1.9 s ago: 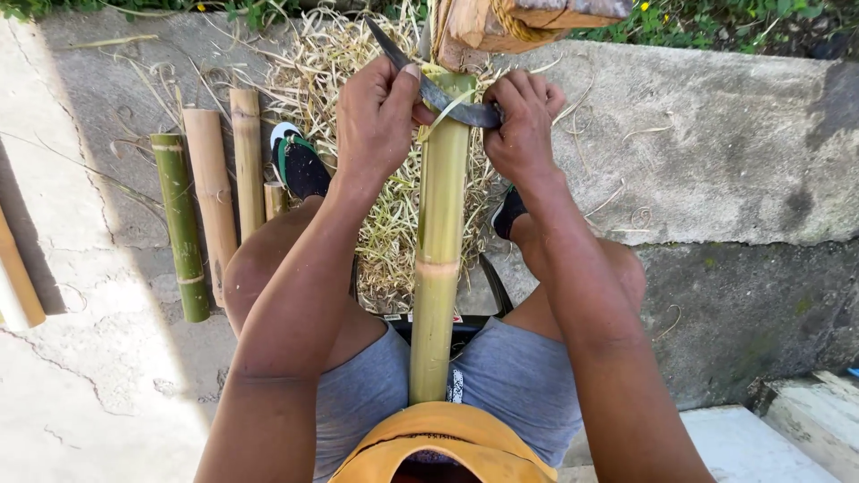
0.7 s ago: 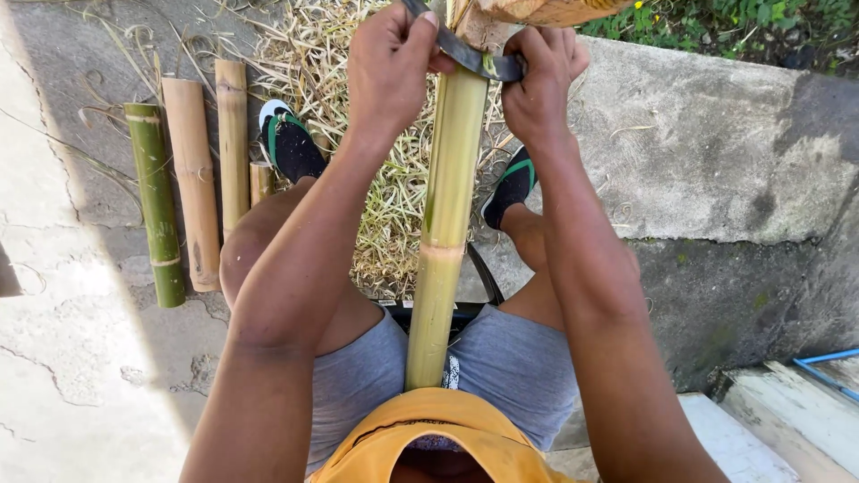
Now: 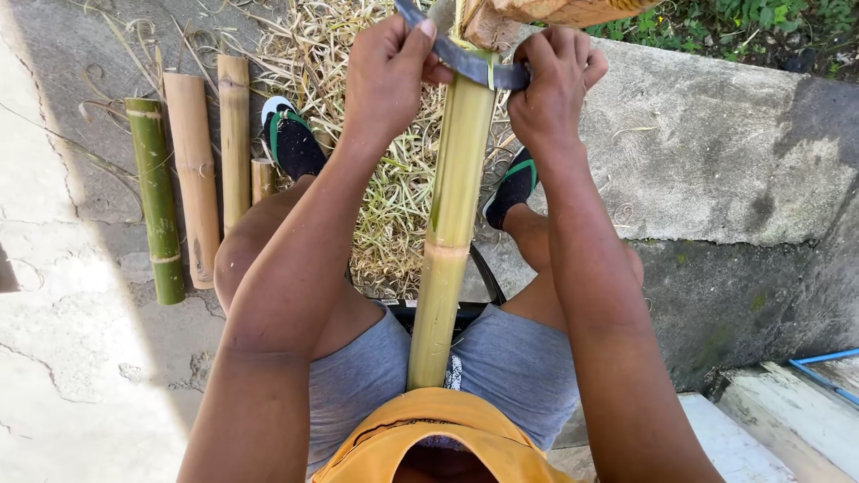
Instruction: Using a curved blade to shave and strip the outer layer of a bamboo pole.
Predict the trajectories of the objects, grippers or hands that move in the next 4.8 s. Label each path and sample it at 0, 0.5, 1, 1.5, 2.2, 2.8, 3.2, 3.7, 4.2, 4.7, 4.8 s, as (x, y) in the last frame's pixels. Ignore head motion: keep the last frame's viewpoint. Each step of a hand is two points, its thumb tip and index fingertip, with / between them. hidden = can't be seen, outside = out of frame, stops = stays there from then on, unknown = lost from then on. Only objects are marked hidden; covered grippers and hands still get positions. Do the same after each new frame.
curved metal sickle blade: (466, 63) (466, 77) (469, 90) (478, 54) (479, 71) (519, 64) (501, 89) (483, 89) (477, 91) (489, 56) (486, 73)
long partly peeled bamboo pole: (450, 225) (450, 225) (450, 225) (450, 225) (450, 225) (446, 254) (442, 268) (446, 234) stops
left hand: (425, 22)/(434, 55) (421, 46)/(431, 72) (422, 50)/(432, 74) (427, 19)/(442, 47) (430, 31)/(442, 57) (475, 107)/(449, 82) (483, 135)/(441, 93) (434, 43)/(445, 74) (429, 43)/(439, 75) outside/(451, 37) (437, 18)/(448, 54)
right hand: (530, 73)/(520, 60) (535, 84)/(524, 75) (534, 103)/(525, 92) (552, 64)/(538, 53) (546, 76)/(539, 74) (548, 98)/(537, 88) (550, 122)/(544, 106) (543, 93)/(534, 84) (527, 104)/(520, 91) (543, 58)/(534, 60) (540, 78)/(533, 76)

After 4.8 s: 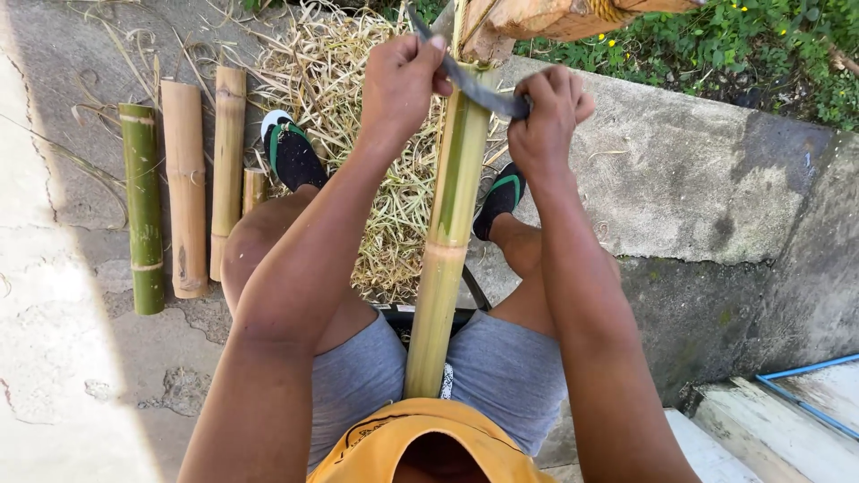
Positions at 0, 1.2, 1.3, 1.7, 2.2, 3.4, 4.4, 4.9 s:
curved metal sickle blade: (478, 93) (476, 84) (478, 70) (476, 97) (515, 72) (502, 56) (479, 219) (491, 133)
left hand: (437, 41)/(445, 73) (429, 46)/(441, 72) (431, 29)/(445, 56) (437, 57)/(444, 86) (447, 64)/(430, 62) (446, 30)/(448, 27) (430, 208)/(427, 211) (437, 113)/(437, 111)
right hand: (526, 99)/(520, 97) (545, 80)/(534, 78) (547, 70)/(538, 63) (530, 109)/(525, 98) (547, 109)/(541, 101) (517, 77)/(513, 104) (491, 230)/(487, 238) (504, 150)/(496, 167)

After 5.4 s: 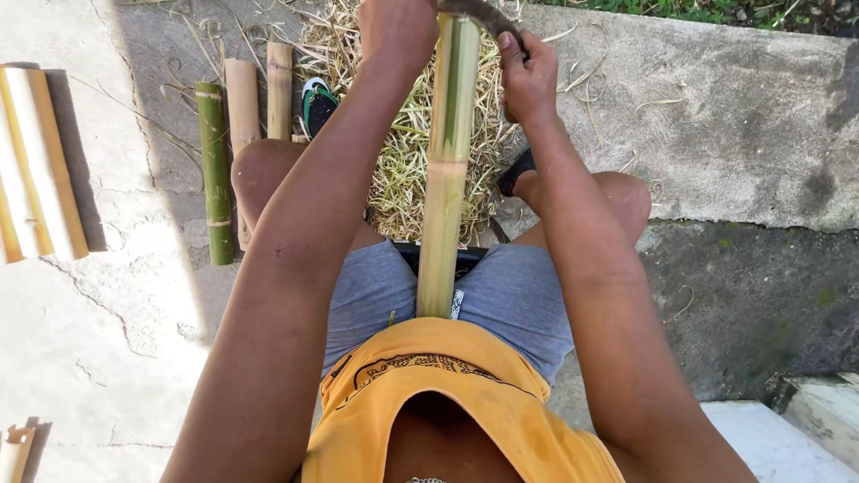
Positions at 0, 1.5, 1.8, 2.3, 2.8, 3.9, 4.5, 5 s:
curved metal sickle blade: (491, 19) (488, 228) (508, 142) (481, 63) (497, 1) (473, 178) (498, 22) (487, 71)
right hand: (503, 33)/(504, 60) (506, 246)/(505, 261) (537, 182)/(527, 202) (501, 89)/(505, 114) (497, 9)/(512, 36) (488, 188)/(497, 203) (504, 33)/(510, 58) (500, 88)/(509, 111)

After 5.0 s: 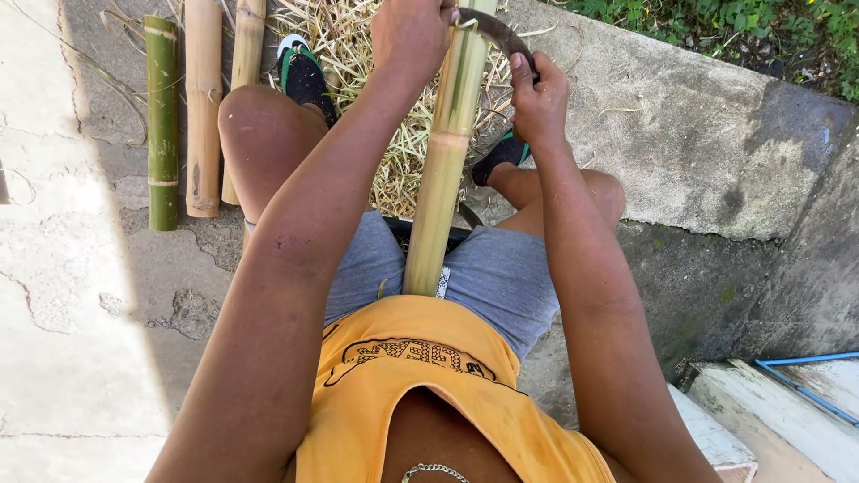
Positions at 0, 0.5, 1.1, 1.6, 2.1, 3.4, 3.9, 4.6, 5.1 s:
curved metal sickle blade: (503, 35) (496, 102) (473, 219) (581, 92) (493, 22) outside (595, 47) outside outside
long partly peeled bamboo pole: (450, 138) (450, 138) (450, 138) (450, 138) (450, 138) (450, 138) (461, 134) (454, 118) (454, 118)
left hand: (453, 9)/(445, 10) (452, 74)/(442, 80) (422, 202)/(414, 204) (375, 74)/(399, 100) outside/(456, 0) outside (493, 92)/(467, 33) outside unknown
right hand: (515, 55)/(516, 82) (507, 119)/(506, 140) (489, 226)/(488, 238) (538, 157)/(559, 143) (543, 41)/(537, 26) outside (592, 80)/(596, 71) (541, 13)/(535, 47) outside

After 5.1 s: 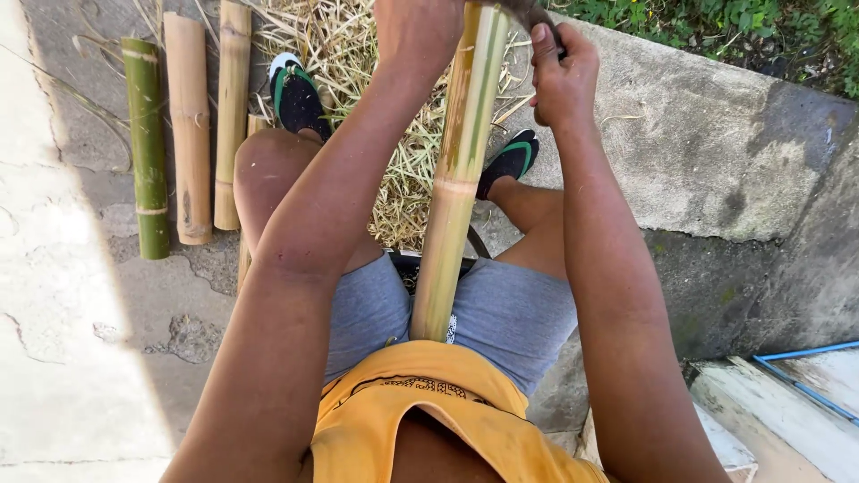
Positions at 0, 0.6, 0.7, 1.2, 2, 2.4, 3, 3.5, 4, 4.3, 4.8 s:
curved metal sickle blade: (528, 12) (488, 170) (478, 194) (510, 38) (502, 91) (475, 187) (516, 8) (510, 61) (493, 142) (465, 223) (512, 30)
right hand: (536, 27)/(535, 54) (503, 177)/(509, 194) (496, 192)/(501, 207) (526, 58)/(520, 87) (513, 106)/(509, 125) (487, 193)/(489, 207) (533, 32)/(524, 60) (522, 78)/(513, 98) (506, 157)/(498, 168) (488, 213)/(488, 223) (531, 52)/(525, 77)

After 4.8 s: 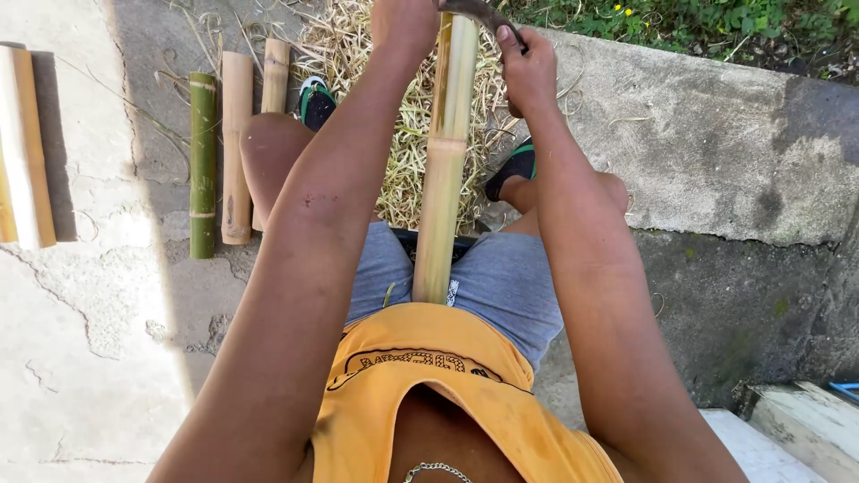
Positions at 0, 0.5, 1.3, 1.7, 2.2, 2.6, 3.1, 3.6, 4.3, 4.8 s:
curved metal sickle blade: (487, 15) (483, 49) (467, 193) (478, 66) (471, 32) (466, 20) outside (463, 21) (472, 13) outside
left hand: outside/(426, 4) (434, 30)/(429, 36) (413, 185)/(412, 185) (426, 27)/(410, 39) (440, 2)/(445, 22) outside/(435, 8) outside outside/(432, 13) outside/(436, 0) outside
right hand: (502, 26)/(503, 54) (495, 61)/(501, 85) (482, 191)/(491, 204) (516, 101)/(513, 79) (518, 52)/(510, 28) (520, 25)/(510, 11) (520, 13)/outside (523, 14)/(512, 6) (520, 23)/(512, 10) outside

